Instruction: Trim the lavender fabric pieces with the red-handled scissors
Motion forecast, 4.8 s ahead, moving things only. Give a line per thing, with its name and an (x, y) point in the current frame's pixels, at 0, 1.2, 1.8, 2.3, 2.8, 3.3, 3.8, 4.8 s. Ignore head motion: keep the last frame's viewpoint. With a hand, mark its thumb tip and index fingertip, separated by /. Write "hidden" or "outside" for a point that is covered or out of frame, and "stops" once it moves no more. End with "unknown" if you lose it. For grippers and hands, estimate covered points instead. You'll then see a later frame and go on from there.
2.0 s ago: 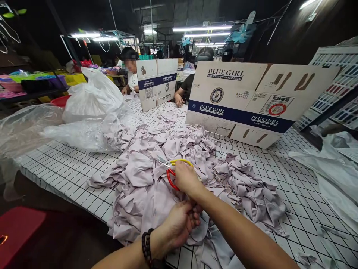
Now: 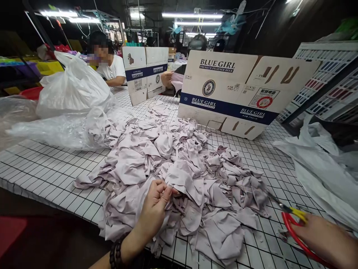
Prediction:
red and yellow handled scissors: (296, 223) (206, 204) (206, 207) (204, 207) (205, 207) (235, 190) (195, 185) (175, 193)
lavender fabric piece: (181, 182) (181, 187) (181, 190) (180, 191) (181, 191) (182, 182) (160, 178) (164, 189)
left hand: (173, 187)/(176, 193) (187, 184)/(184, 193) (189, 189)/(183, 197) (190, 189)/(184, 198) (188, 188)/(186, 198) (172, 171)/(168, 178) (139, 179)/(136, 182) (173, 204)/(177, 211)
right hand: (275, 211)/(290, 216) (194, 205)/(204, 200) (196, 208)/(206, 206) (196, 206)/(208, 210) (195, 205)/(209, 211) (217, 192)/(228, 194) (192, 187)/(193, 185) (169, 205)/(163, 197)

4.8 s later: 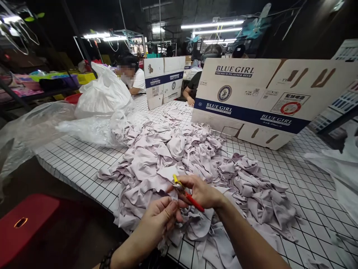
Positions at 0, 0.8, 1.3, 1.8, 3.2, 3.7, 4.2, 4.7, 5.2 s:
red and yellow handled scissors: (183, 192) (202, 189) (220, 207) (219, 209) (223, 210) (221, 208) (222, 212) (221, 213) (223, 201)
lavender fabric piece: (173, 187) (189, 191) (187, 187) (187, 189) (187, 189) (186, 188) (186, 188) (186, 189) (190, 191)
left hand: (181, 201)/(184, 210) (185, 178)/(192, 187) (196, 189)/(196, 201) (196, 191)/(196, 202) (198, 190)/(198, 202) (197, 190)/(198, 200) (198, 192)/(200, 202) (197, 193)/(201, 205) (198, 190)/(203, 201)
right hand: (177, 202)/(172, 194) (190, 186)/(195, 188) (206, 206)/(218, 204) (206, 207)/(218, 206) (209, 210)/(223, 210) (206, 207)/(220, 208) (208, 210)/(228, 216) (208, 211)/(227, 217) (203, 209)/(209, 197)

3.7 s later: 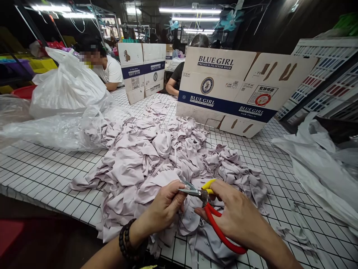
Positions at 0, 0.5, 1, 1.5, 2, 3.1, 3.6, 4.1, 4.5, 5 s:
left hand: (187, 191)/(188, 200) (188, 193)/(190, 202) (187, 194)/(191, 205) (188, 190)/(193, 199) (186, 192)/(187, 203) (185, 197)/(190, 206) (188, 195)/(191, 206) stops
right hand: (197, 206)/(210, 204) (198, 208)/(217, 211) (198, 208)/(217, 212) (194, 209)/(199, 194) (201, 206)/(210, 208) (203, 209)/(215, 213) (201, 207)/(218, 210) (194, 216)/(204, 205) (194, 216)/(204, 204) (194, 215)/(209, 210)

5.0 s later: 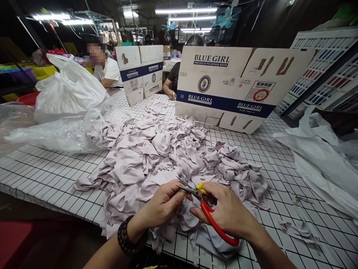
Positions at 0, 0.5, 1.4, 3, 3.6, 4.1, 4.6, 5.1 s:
red and yellow handled scissors: (205, 203) (205, 205) (206, 206) (218, 176) (220, 181) (211, 179) (194, 172) (193, 168)
lavender fabric piece: hidden hidden hidden hidden (181, 151) (181, 166) (183, 173) (179, 178)
right hand: (193, 209)/(207, 204) (193, 206)/(214, 207) (192, 212)/(211, 209) (203, 174)/(208, 182) (204, 180)/(208, 189) (191, 182)/(198, 177) (185, 183)/(184, 176) (183, 173)/(179, 170)

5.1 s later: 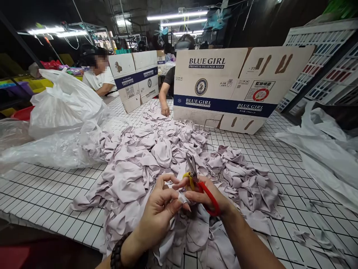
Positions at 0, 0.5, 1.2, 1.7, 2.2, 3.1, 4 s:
red and yellow handled scissors: (197, 183) (224, 212) (220, 220) (218, 221) (218, 220) (206, 189) (210, 178)
lavender fabric piece: (182, 197) (189, 191) (189, 204) (188, 205) (188, 205) (187, 207) (179, 191)
left hand: (184, 198)/(188, 209) (188, 194)/(192, 203) (195, 201)/(197, 212) (194, 201)/(195, 215) (194, 200)/(199, 213) (203, 262)/outside (150, 163)/(147, 162)
right hand: (186, 191)/(181, 186) (207, 217)/(215, 212) (211, 222)/(218, 218) (210, 221)/(218, 222) (208, 219)/(228, 228) (193, 185)/(203, 186) (201, 179)/(202, 175)

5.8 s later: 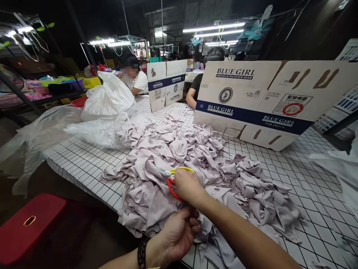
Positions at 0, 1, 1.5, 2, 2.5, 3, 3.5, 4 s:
red and yellow handled scissors: (175, 179) (210, 179) (213, 181) (216, 183) (206, 193) (205, 195) (205, 198) (206, 198)
lavender fabric piece: (185, 203) (182, 181) (177, 172) (183, 175) (182, 180) stops
left hand: (195, 206)/(194, 209) (188, 182)/(195, 191) (181, 173)/(192, 181) (185, 167)/(191, 179) (188, 172)/(189, 186) (190, 176)/(187, 188) (189, 178)/(188, 189) (189, 178)/(191, 190)
right hand: (168, 167)/(171, 174) (190, 178)/(197, 177) unknown

